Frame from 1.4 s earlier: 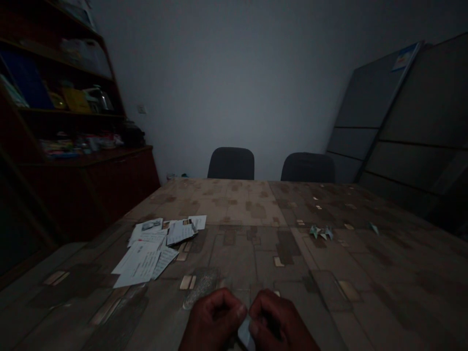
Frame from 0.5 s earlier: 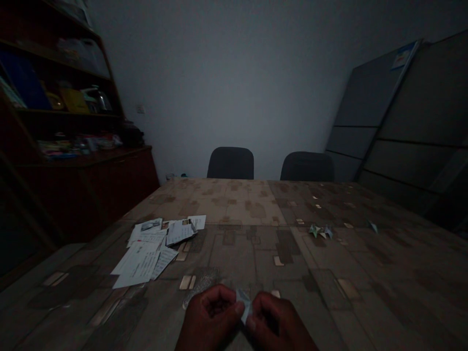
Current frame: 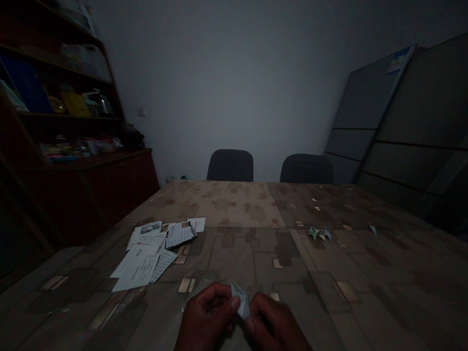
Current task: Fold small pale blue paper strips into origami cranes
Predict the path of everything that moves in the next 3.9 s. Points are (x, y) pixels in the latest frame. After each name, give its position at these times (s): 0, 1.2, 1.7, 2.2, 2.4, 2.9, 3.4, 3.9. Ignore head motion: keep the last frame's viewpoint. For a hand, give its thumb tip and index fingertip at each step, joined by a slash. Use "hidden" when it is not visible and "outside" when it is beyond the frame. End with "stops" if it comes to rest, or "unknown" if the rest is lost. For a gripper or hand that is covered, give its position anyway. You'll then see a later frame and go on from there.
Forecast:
pale blue folded paper crane: (241, 301) (249, 316) (246, 317) (251, 315) (251, 314) (250, 315) (251, 316) (247, 317)
left hand: (242, 295)/(234, 305) (250, 309)/(242, 314) (245, 308)/(237, 300) (248, 311)/(247, 307) (250, 309)/(248, 305) (247, 308)/(246, 307) (246, 311)/(246, 311) (240, 321)/(236, 319)
right hand: (242, 320)/(251, 333) (250, 310)/(261, 319) (259, 319)/(249, 318) (262, 310)/(253, 309) (261, 309)/(253, 310) (260, 313)/(252, 312) (260, 311)/(254, 313) (255, 319)/(257, 307)

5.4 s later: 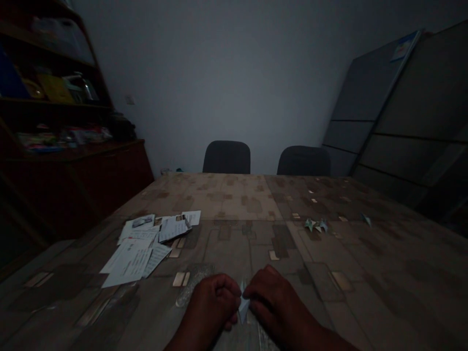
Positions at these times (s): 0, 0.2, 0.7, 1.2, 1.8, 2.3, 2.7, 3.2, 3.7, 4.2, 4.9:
left hand: (239, 301)/(239, 299) (228, 304)/(239, 305) (230, 303)/(231, 318) (235, 299)/(234, 316) (228, 306)/(233, 314) (232, 308)/(235, 311) (229, 304)/(234, 309) (228, 305)/(235, 306) (227, 313)/(235, 317) (229, 316)/(239, 311) (231, 306)/(239, 307)
right hand: (256, 302)/(244, 306) (252, 309)/(242, 309) (249, 305)/(243, 309) (249, 310)/(243, 309) (253, 302)/(250, 305) (252, 302)/(249, 305) (252, 299)/(251, 302) (251, 299)/(250, 299) (250, 300)/(250, 298) (250, 302)/(249, 293) (251, 298)/(248, 300)

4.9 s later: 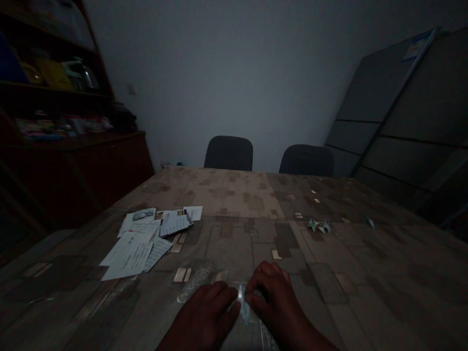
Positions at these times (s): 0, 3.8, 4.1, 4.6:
pale blue folded paper crane: (243, 304) (249, 312) (247, 310) (245, 324)
left hand: (232, 304)/(240, 304) (250, 321)/(240, 313) (245, 318)/(238, 309) (242, 309)/(233, 288)
right hand: (252, 296)/(249, 298) (256, 305)/(261, 316) (260, 305)/(252, 284) (261, 332)/(251, 327)

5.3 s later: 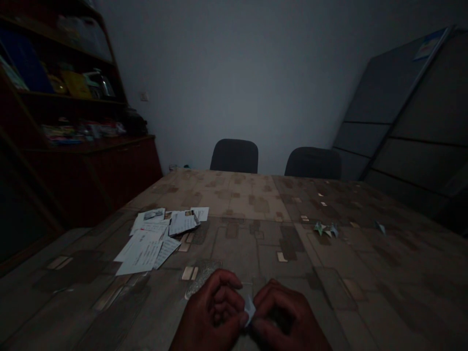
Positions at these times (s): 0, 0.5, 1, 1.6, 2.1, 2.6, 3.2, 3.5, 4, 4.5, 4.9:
pale blue folded paper crane: (249, 309) (251, 307) (251, 306) (251, 304) (248, 305) (248, 304) (247, 301) (249, 299) (250, 306) (254, 311) (249, 294)
left hand: (244, 317)/(238, 293) (249, 316)/(240, 293) (252, 316)/(241, 292) (251, 315)/(241, 287) (245, 321)/(241, 289) (240, 318)/(237, 285) (244, 313)/(240, 284) (245, 309)/(238, 279) (252, 313)/(242, 289) (248, 315)/(244, 289) (247, 300)/(239, 279)
right hand: (252, 321)/(259, 329) (249, 316)/(263, 316) (249, 316)/(262, 316) (250, 312)/(263, 308) (248, 316)/(261, 309) (252, 318)/(257, 322) (249, 313)/(260, 320) (250, 312)/(260, 317) (252, 312)/(256, 314) (253, 303)/(256, 310) (252, 307)/(255, 310)

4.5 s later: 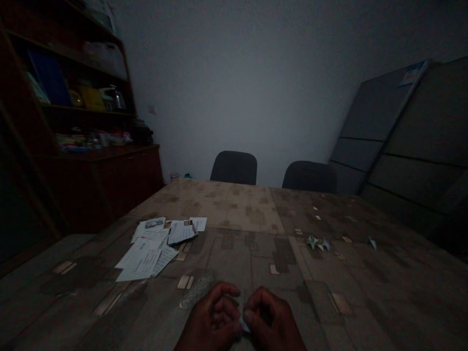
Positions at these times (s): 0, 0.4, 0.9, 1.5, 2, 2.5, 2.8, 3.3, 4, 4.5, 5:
pale blue folded paper crane: (244, 322) (241, 306) (242, 307) (241, 309) (242, 311) (240, 317) (242, 306) (243, 309) (246, 319) (241, 332) (241, 338)
left hand: (239, 326)/(236, 300) (238, 311)/(232, 290) (248, 314)/(240, 287) (242, 318)/(234, 305) (243, 327)/(236, 310) (242, 323)/(235, 320) (240, 320)/(236, 318) (231, 319)/(240, 325) (240, 328)/(242, 335) (240, 322)/(246, 320) (241, 323)/(246, 330)
right hand: (243, 314)/(247, 321) (243, 319)/(246, 322) (245, 314)/(249, 324) (247, 320)/(245, 313) (247, 320)/(250, 322) (250, 323)/(247, 327) (253, 321)/(248, 327) (248, 313)/(247, 333) (248, 321)/(251, 322) (247, 333)/(246, 336) (248, 336)/(247, 339)

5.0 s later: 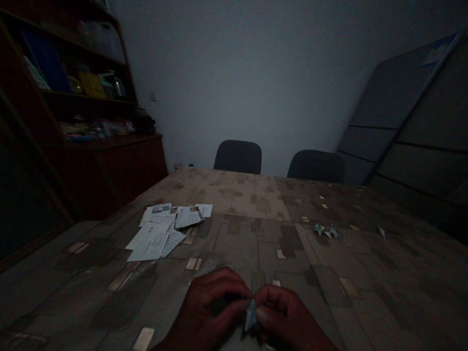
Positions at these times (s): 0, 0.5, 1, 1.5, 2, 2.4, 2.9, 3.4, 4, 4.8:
pale blue folded paper crane: (250, 315) (252, 323) (251, 323) (252, 327) (250, 323) (254, 322) (255, 324) (253, 322) (254, 312) (255, 313)
left hand: (250, 301)/(255, 307) (254, 307)/(247, 311) (251, 314)/(243, 310) (248, 318)/(243, 309) (241, 314)/(243, 312) (249, 304)/(245, 305) (254, 321)/(250, 309) (251, 318)/(248, 299) (244, 307)/(243, 306) (245, 307)/(246, 305)
right hand: (257, 313)/(255, 316) (261, 324)/(254, 327) (259, 321)/(252, 325) (259, 327)/(251, 329) (257, 322)/(253, 327) (261, 326)/(248, 328) (259, 321)/(248, 324) (261, 318)/(253, 325) (251, 323)/(249, 308) (255, 323)/(249, 311)

